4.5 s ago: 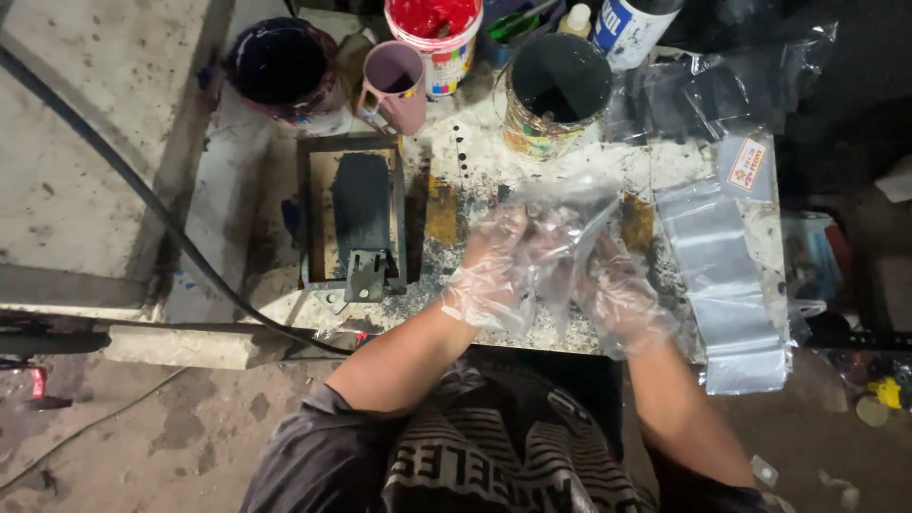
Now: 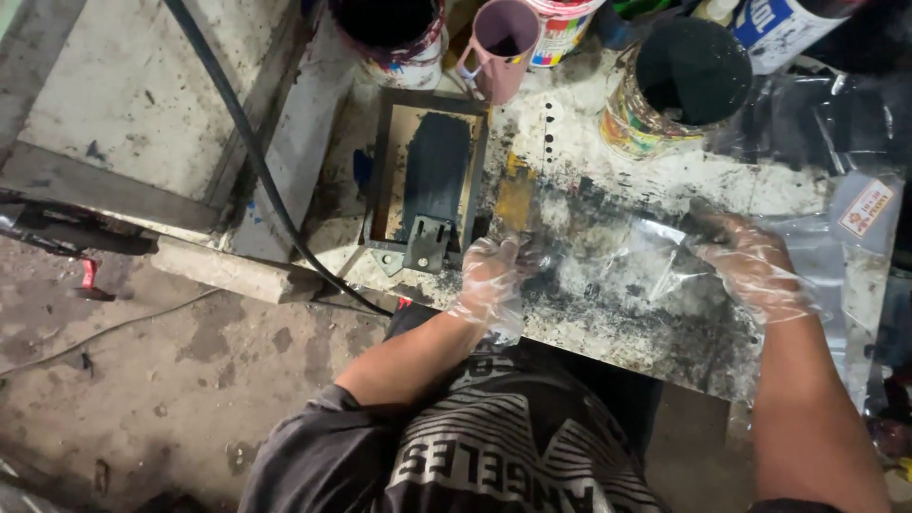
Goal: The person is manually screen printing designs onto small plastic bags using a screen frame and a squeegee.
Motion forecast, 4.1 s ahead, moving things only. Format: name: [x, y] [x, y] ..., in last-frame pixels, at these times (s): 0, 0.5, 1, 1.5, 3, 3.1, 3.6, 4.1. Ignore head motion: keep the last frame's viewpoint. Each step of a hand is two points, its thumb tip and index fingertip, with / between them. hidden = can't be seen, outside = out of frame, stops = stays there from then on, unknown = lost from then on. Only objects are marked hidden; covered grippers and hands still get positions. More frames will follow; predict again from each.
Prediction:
clear plastic bag: [627, 259] [629, 257] [599, 269] [611, 270] stops
left hand: [491, 249]/[497, 249] [501, 261]/[494, 246] [494, 241]/[493, 243] [486, 252]/[487, 252] [496, 223]/[498, 231] [513, 229]/[506, 241] [494, 233]/[490, 236] [497, 225]/[494, 228]
right hand: [706, 218]/[737, 246] [737, 202]/[745, 231] [656, 309]/[683, 282] [741, 329]/[725, 285] [696, 306]/[709, 285] [706, 314]/[712, 288] [767, 384]/[734, 312] [676, 314]/[694, 277]

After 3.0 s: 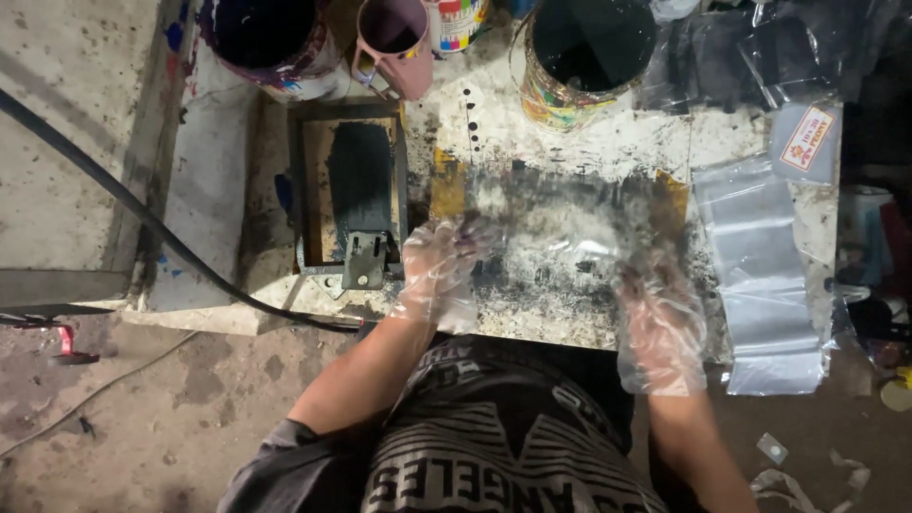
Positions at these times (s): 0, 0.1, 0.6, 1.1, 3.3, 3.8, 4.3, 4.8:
clear plastic bag: [556, 248] [554, 249] [553, 256] [553, 256] [552, 275] stops
left hand: [444, 222]/[449, 229] [456, 227]/[454, 240] [439, 235]/[438, 238] [439, 227]/[437, 229] [421, 276]/[452, 245] [413, 274]/[460, 240] [440, 274]/[443, 271] [402, 312]/[445, 269]
right hand: [645, 277]/[654, 253] [654, 285]/[656, 257] [708, 356]/[669, 285] [625, 290]/[638, 248] [651, 327]/[650, 290] [718, 377]/[676, 308] [715, 381]/[669, 305] [710, 368]/[676, 303]

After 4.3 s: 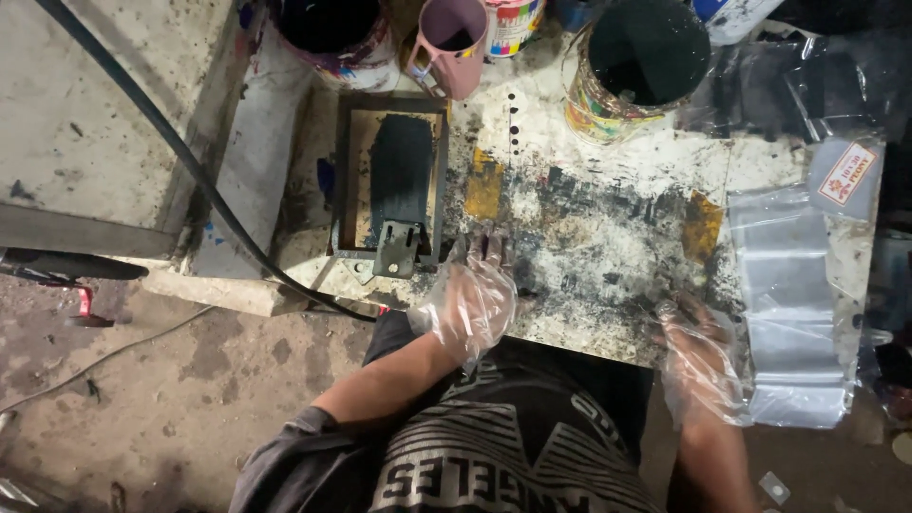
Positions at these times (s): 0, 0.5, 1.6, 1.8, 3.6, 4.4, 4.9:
clear plastic bag: [587, 274] [589, 273] [586, 260] [586, 261] [577, 262] [578, 248] [578, 244]
left hand: [475, 264]/[479, 261] [436, 296]/[484, 257] [501, 258]/[494, 249] [509, 270]/[475, 260] [450, 242]/[481, 239] [430, 289]/[467, 234] [457, 201]/[468, 202]
right hand: [746, 396]/[704, 316] [742, 383]/[711, 315] [665, 266]/[652, 259] [645, 277]/[662, 258] [693, 335]/[656, 270] [668, 258]/[647, 248] [638, 267]/[654, 267]

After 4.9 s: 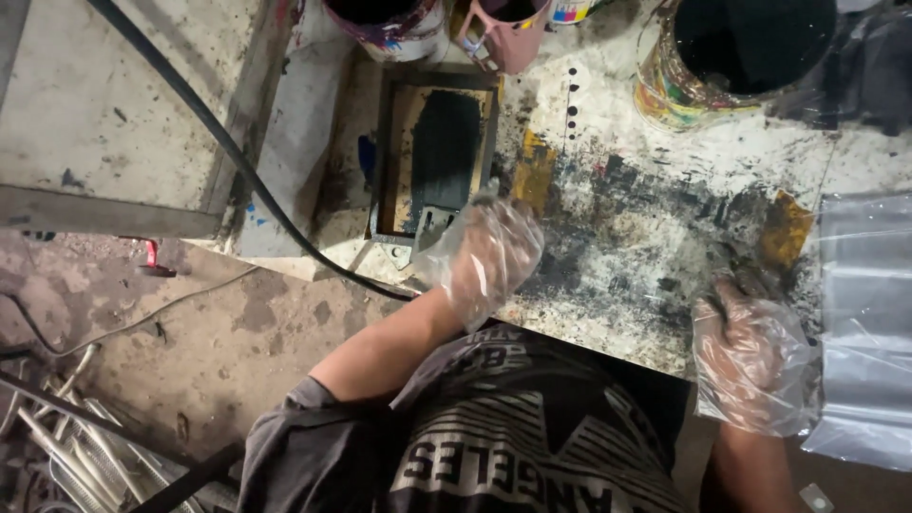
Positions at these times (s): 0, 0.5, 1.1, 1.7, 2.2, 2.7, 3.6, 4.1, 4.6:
left hand: [503, 204]/[515, 206] [515, 205]/[527, 203] [495, 216]/[503, 208] [482, 205]/[517, 220] [499, 239]/[533, 250] [452, 283]/[500, 295] [523, 240]/[534, 242] [364, 192]/[408, 175] [359, 190]/[348, 206]
right hand: [702, 291]/[722, 293] [705, 307]/[716, 311] [699, 301]/[732, 306] [706, 310]/[710, 324] [694, 331]/[667, 295] [744, 370]/[723, 333] [667, 339]/[688, 278] [730, 336]/[746, 319] [726, 316]/[735, 304]

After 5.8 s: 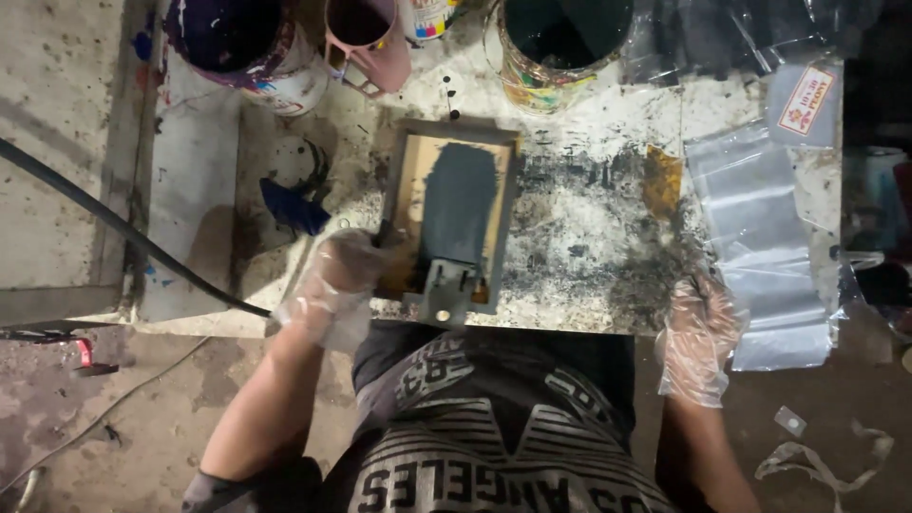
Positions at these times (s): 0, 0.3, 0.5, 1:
wooden screen printing frame with metal hinge: [449, 217] [537, 220] [570, 213] [595, 204]
left hand: [375, 270]/[370, 260] [441, 231]/[428, 263] [454, 239]/[484, 257] [511, 287]/[531, 241]
right hand: [682, 282]/[687, 267] [679, 277]/[696, 264] [660, 290]/[671, 280] [705, 312]/[692, 303]

